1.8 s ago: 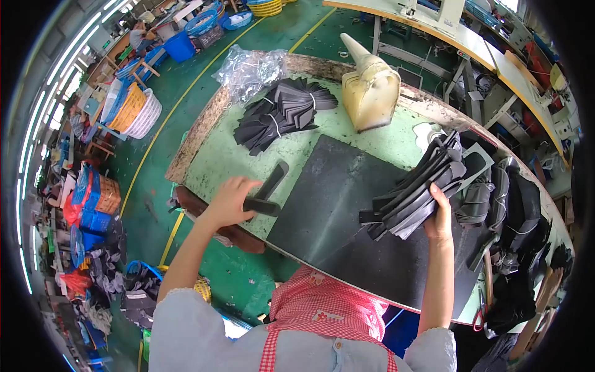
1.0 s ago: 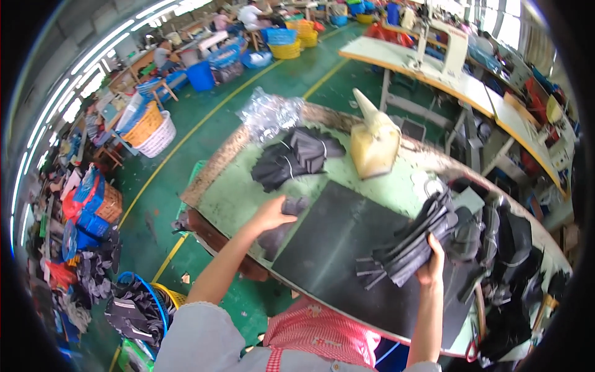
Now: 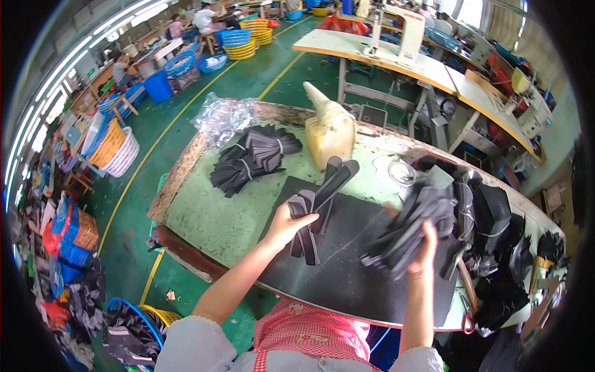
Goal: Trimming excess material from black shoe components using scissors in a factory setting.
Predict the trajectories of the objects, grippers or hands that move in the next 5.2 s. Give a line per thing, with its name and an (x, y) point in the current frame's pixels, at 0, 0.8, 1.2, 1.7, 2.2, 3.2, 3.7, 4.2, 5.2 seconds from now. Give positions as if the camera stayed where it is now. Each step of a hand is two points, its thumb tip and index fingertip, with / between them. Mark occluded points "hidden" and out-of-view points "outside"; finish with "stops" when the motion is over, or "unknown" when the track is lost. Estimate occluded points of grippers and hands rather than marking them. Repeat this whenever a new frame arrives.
large stack of black and grey strips: (416, 226) (353, 219) (338, 219) (339, 221) (339, 206) (350, 212) (365, 225) (374, 249) (410, 265)
left hand: (317, 218)/(311, 210) (317, 182)/(356, 193) (339, 231)/(337, 214) (342, 243)/(337, 219) (337, 225)/(334, 201) (350, 248)/(354, 228) (364, 245)/(365, 218) (365, 276)/(377, 251) (408, 280)/(410, 262)
right hand: (425, 222)/(404, 205) (337, 241)/(376, 195) (358, 209)/(354, 200) (356, 202)/(369, 197) (355, 221)/(361, 210) (343, 233)/(387, 187) (397, 225)/(389, 216) (406, 247)/(400, 235) (424, 279)/(427, 274)

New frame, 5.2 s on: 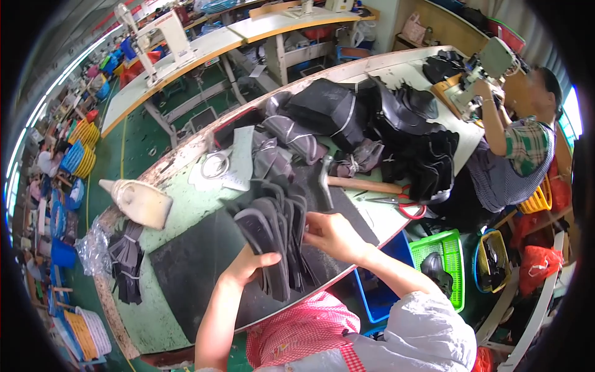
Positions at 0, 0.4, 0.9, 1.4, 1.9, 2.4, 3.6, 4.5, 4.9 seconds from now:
large stack of black and grey strips: (274, 237) (266, 233) (241, 199) (314, 184) hidden hidden hidden hidden hidden
bundle of black strips: (127, 272) (127, 272) (127, 272) (127, 272) (127, 272) (127, 272) (213, 278) (231, 280) (195, 268)
white rubber band: hidden (322, 231) (269, 216) (309, 192) hidden hidden hidden hidden hidden
white rubber band: (128, 275) (128, 275) (128, 275) (128, 275) (128, 275) (128, 275) (200, 291) (226, 292) (205, 282)
left hand: (277, 257)/(280, 230) (274, 271)/(269, 225) (250, 215)/(249, 198) (297, 233)/(278, 184) (262, 256)/(255, 225) (213, 246)/(208, 229) (212, 319)/(195, 306) (215, 283)/(226, 270) (171, 265)/(184, 260)
right hand: (302, 235)/(303, 227) (370, 163)/(307, 193) (305, 235)/(301, 228) (319, 178)/(311, 170) (381, 83)/(376, 75) (349, 68)/(350, 60) (225, 284)/(226, 282) (240, 292)/(235, 287) (246, 295)/(238, 291)

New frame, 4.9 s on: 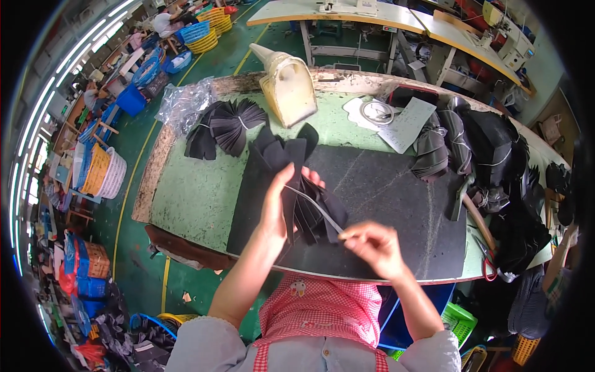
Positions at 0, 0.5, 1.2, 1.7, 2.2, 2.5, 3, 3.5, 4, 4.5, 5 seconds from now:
bundle of black strips: (296, 186) (321, 162) (329, 167) stops
small stack of black strips: hidden hidden hidden (337, 201) (337, 223) (331, 227) (328, 238) (333, 234) (337, 231) (323, 238) (320, 241)
red-handled scissors: (487, 263) (487, 263) (486, 259) (485, 270) (435, 232) (434, 228) (434, 228) (434, 228) (433, 227) (389, 305) (363, 311)
white rubber band: (314, 205) (463, 195) (463, 227) stops
left hand: (288, 165)/(304, 169) (325, 182)/(328, 146) (330, 193)/(332, 153) (323, 212)/(335, 199) (329, 240)/(332, 211) (317, 237)/(311, 197) (302, 246)/(300, 209) (323, 245)/(330, 216) (343, 259)/(359, 213) (334, 291)/(348, 245) (320, 305)/(339, 268)
right hand: (345, 244)/(341, 236) (463, 198)/(463, 197) (490, 267)/(497, 248) (489, 273)/(494, 261) (440, 249)/(448, 230) (386, 248)/(404, 211) (354, 249)/(350, 223) (340, 246)/(344, 229) (440, 252)/(446, 228) (371, 320)/(382, 311) (347, 323)/(369, 321)

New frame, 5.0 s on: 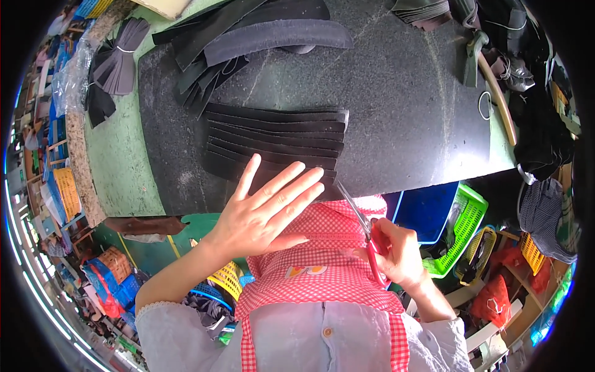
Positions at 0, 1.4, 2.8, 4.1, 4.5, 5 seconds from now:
red-handled scissors: (366, 232) (375, 232) (363, 221) (372, 231) (362, 223) (378, 224)
left hand: (306, 241)/(315, 184) (297, 238)/(316, 187) (293, 229)/(319, 190) (288, 215)/(310, 196) (290, 215)/(314, 196) (303, 215)/(328, 170)
right hand: (349, 254)/(377, 242) (354, 247)/(374, 245) (347, 240)/(374, 232) (353, 248)/(375, 239) (347, 241)/(374, 230) (358, 239)/(380, 232)

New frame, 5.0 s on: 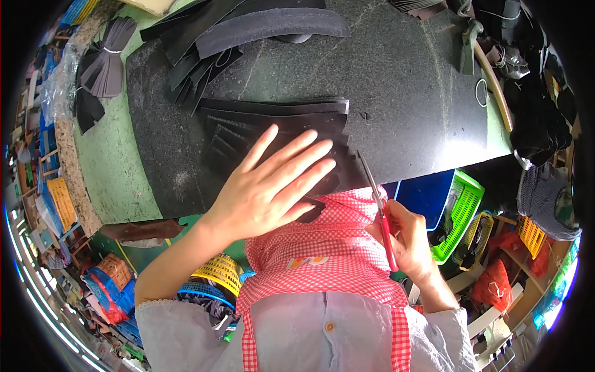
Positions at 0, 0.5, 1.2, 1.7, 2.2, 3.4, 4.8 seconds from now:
small stack of black strips: (275, 149) hidden hidden (273, 151) (278, 155) hidden (277, 161)
red-handled scissors: (381, 214) (371, 206) (377, 207) (373, 208) (394, 205) (379, 205) (381, 205)
right hand: (361, 230)/(383, 221) (354, 228)/(382, 215) (361, 229)/(386, 215) (356, 225)/(380, 218) (373, 222)/(389, 216) (360, 224)/(383, 210) (362, 221)/(381, 209)

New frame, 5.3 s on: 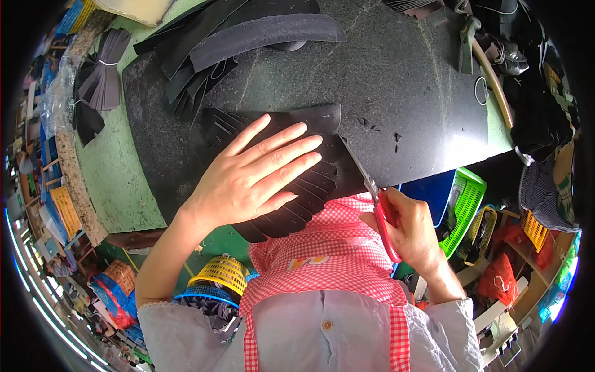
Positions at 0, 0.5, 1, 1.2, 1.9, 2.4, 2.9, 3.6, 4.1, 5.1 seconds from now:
bundle of black strips: (232, 44) (232, 44) (232, 44) (232, 44) (232, 44) (232, 44) (232, 44) (249, 27) (240, 34) (240, 45)
small stack of black strips: (277, 167) (279, 167) (273, 178) (273, 178) (273, 178) (256, 192) (132, 159) (115, 175) stops
red-handled scissors: (377, 200) (382, 197) (378, 204) (373, 202) (400, 189) (463, 90) stops
left hand: (286, 195)/(316, 154) (289, 194)/(318, 155) (285, 202)/(315, 164) (283, 200)/(314, 157) (285, 199)/(313, 155) (258, 161)/(246, 159) (116, 151)/(116, 154) (234, 23)/(228, 9) (234, 60)/(232, 30) (239, 54)/(238, 42)
right hand: (359, 219)/(384, 207) (368, 211)/(375, 219) (361, 222)/(379, 209) (358, 221)/(382, 205) (380, 205)/(393, 203) (461, 104)/(473, 83) (332, 72)/(332, 40) (312, 31)/(309, 11) (285, 51)/(257, 3) (283, 74)/(269, 47)

